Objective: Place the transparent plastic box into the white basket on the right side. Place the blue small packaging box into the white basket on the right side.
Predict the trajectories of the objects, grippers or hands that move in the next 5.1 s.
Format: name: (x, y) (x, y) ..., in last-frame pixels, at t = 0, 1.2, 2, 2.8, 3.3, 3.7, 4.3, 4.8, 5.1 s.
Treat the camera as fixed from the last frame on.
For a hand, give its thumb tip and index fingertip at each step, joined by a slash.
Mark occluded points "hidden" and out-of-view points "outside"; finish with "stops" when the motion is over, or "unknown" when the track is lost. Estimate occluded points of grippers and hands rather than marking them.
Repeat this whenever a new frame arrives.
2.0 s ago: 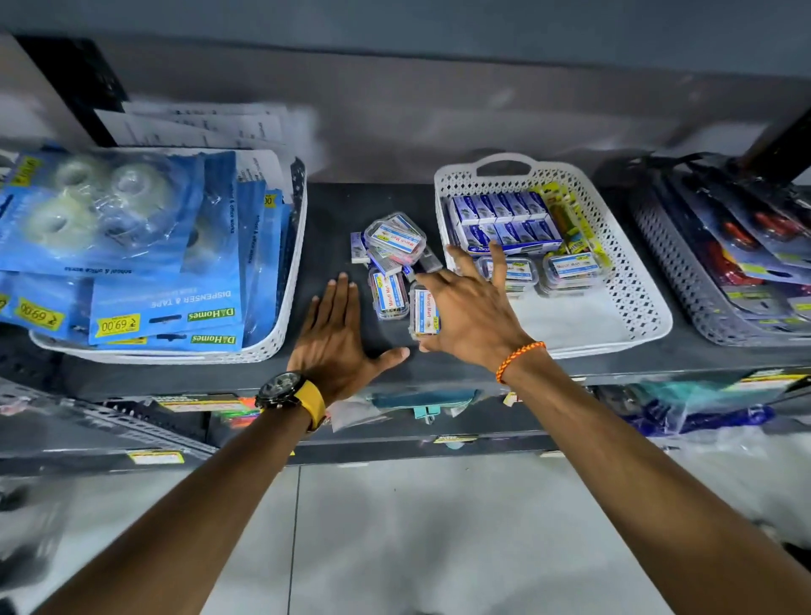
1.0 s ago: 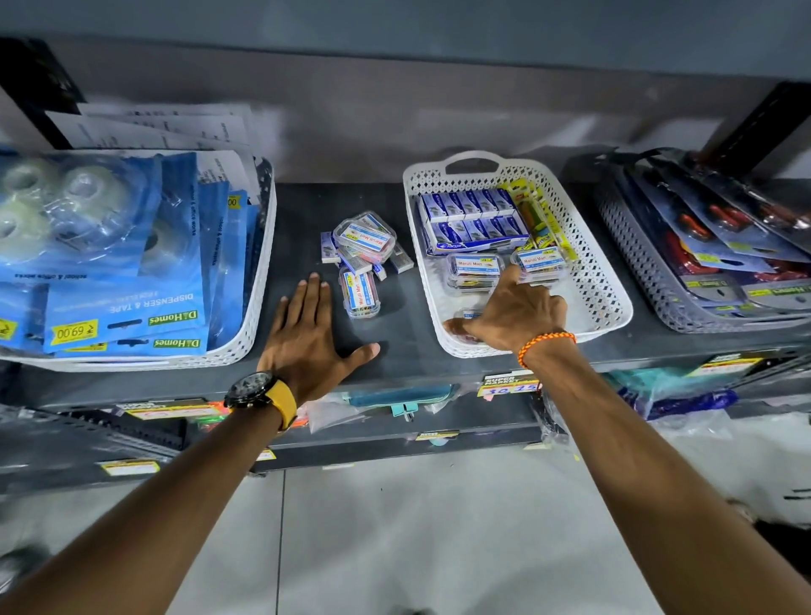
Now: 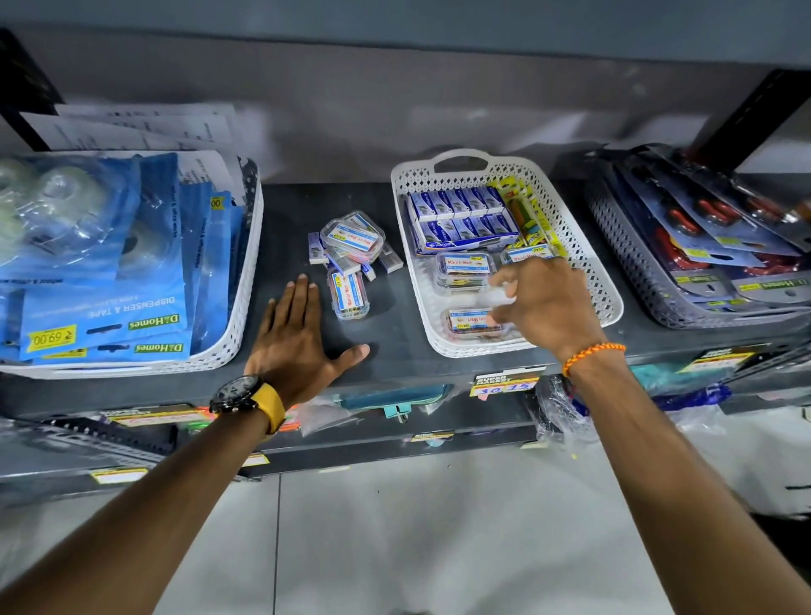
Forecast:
transparent plastic box with label: (347, 293) (346, 281) (471, 260) (546, 313) (549, 313) stops
transparent plastic box with label: (354, 237) (354, 237) (354, 237) (354, 237) (354, 237) (354, 237) (341, 231) (410, 233) (487, 298)
right hand: (481, 320)/(491, 286) (343, 303)/(364, 271) (471, 296)/(477, 231) (565, 325)/(538, 297) (571, 318)/(548, 284) (512, 278)/(500, 258) (336, 247)/(356, 230) (416, 260)/(411, 203) (500, 329)/(480, 277)

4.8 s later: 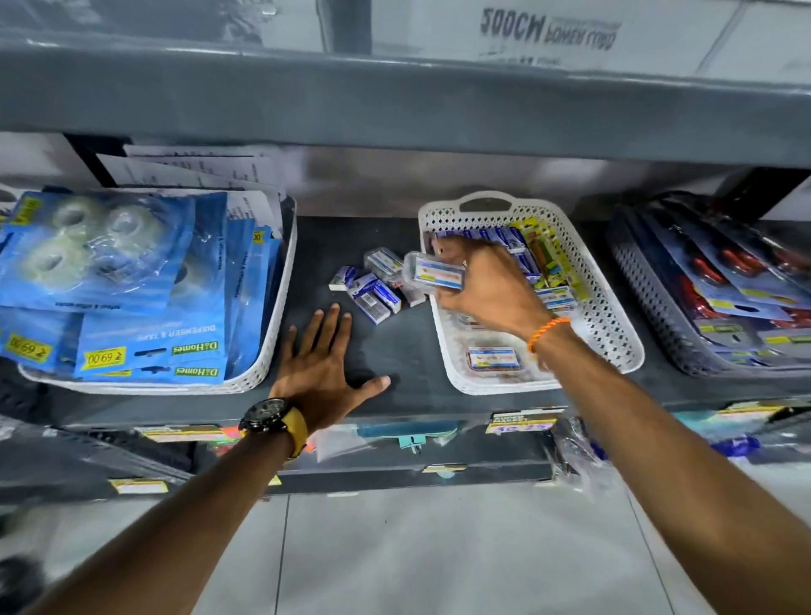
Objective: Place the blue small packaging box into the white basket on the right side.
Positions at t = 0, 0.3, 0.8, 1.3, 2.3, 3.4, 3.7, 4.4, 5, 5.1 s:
transparent plastic box with label: (435, 273) (507, 338) (499, 348) (499, 349) (499, 349) (499, 349) (499, 349) (508, 350) (502, 344) (502, 344)
transparent plastic box with label: (384, 264) (384, 264) (384, 264) (384, 264) (377, 254) (572, 341) (573, 343) stops
right hand: (440, 299)/(437, 245) (519, 370)/(501, 318) (510, 374)/(495, 320) (444, 296)/(450, 272) (389, 264)/(387, 253) (584, 363)/(559, 326) (581, 367)/(561, 320) (511, 371)/(505, 326) (451, 301)/(458, 280) (422, 282)/(427, 267)

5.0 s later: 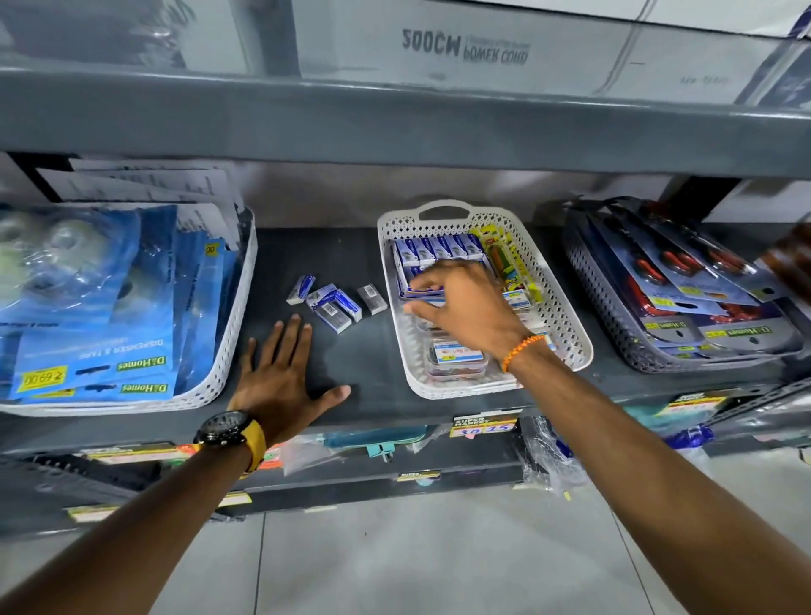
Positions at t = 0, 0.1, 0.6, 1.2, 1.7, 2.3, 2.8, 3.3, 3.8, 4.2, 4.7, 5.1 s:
small blue packaging box: (347, 304) (347, 304) (361, 279) (379, 247) (418, 269) stops
small blue packaging box: (373, 298) (373, 298) (373, 298) (373, 298) (373, 298) (373, 298) (362, 295) (348, 280) (437, 271) stops
right hand: (406, 308)/(414, 287) (378, 290)/(383, 275) (345, 291)/(343, 282) (390, 257)/(381, 241) (407, 270)/(428, 271) (407, 264)/(422, 282) (379, 283)/(370, 276) (343, 288)/(340, 270) (435, 272)/(437, 269) (425, 277)/(430, 277) (391, 268)/(390, 276) (327, 324)/(339, 299)

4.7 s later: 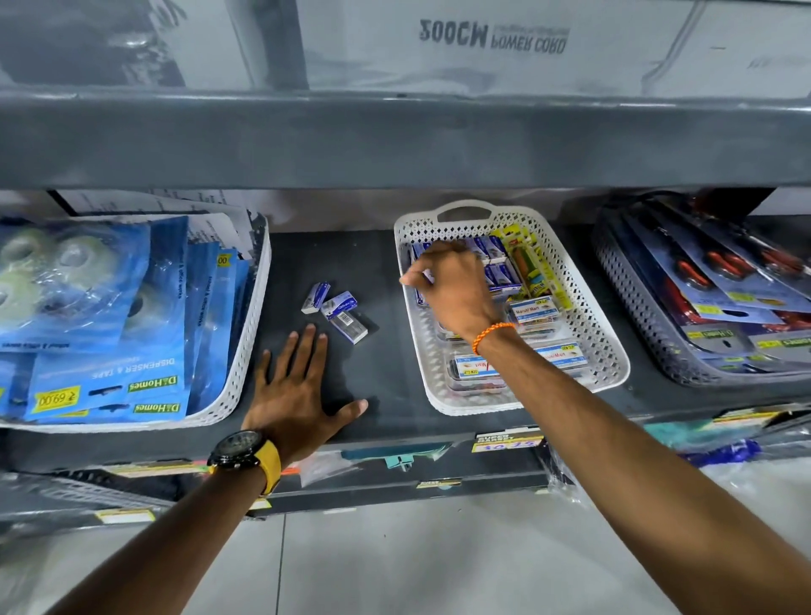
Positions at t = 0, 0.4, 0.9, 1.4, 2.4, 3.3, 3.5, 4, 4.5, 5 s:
small blue packaging box: (348, 327) (346, 325) (347, 298) (483, 259) hidden (469, 274) stops
small blue packaging box: (316, 298) (316, 298) (316, 298) (316, 298) (316, 298) (310, 302) (308, 301) (322, 266) (487, 249) (490, 267)
right hand: (408, 276)/(407, 285) (342, 335)/(354, 308) (353, 305)/(356, 293) (485, 261)/(493, 255) (380, 276)/(378, 275) (312, 300)/(318, 289) (314, 306)/(304, 290) (326, 276)/(331, 262) (477, 253)/(489, 244) (488, 262)/(489, 272)

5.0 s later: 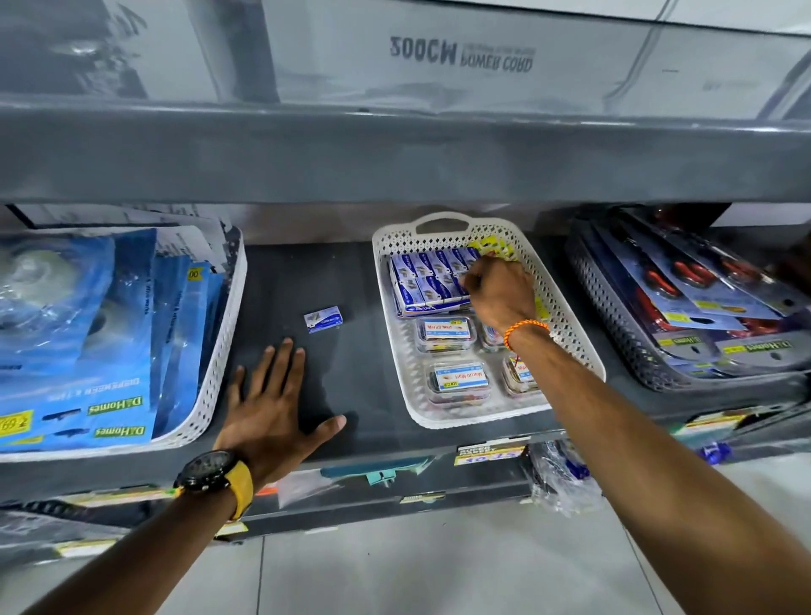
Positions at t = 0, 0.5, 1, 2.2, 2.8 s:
small blue packaging box: (323, 320) (323, 320) (318, 317) (489, 284) (484, 282)
right hand: (466, 274)/(467, 283) (360, 289)/(361, 291) (337, 323)/(338, 306) (482, 292)/(492, 280) (501, 290)/(490, 287)

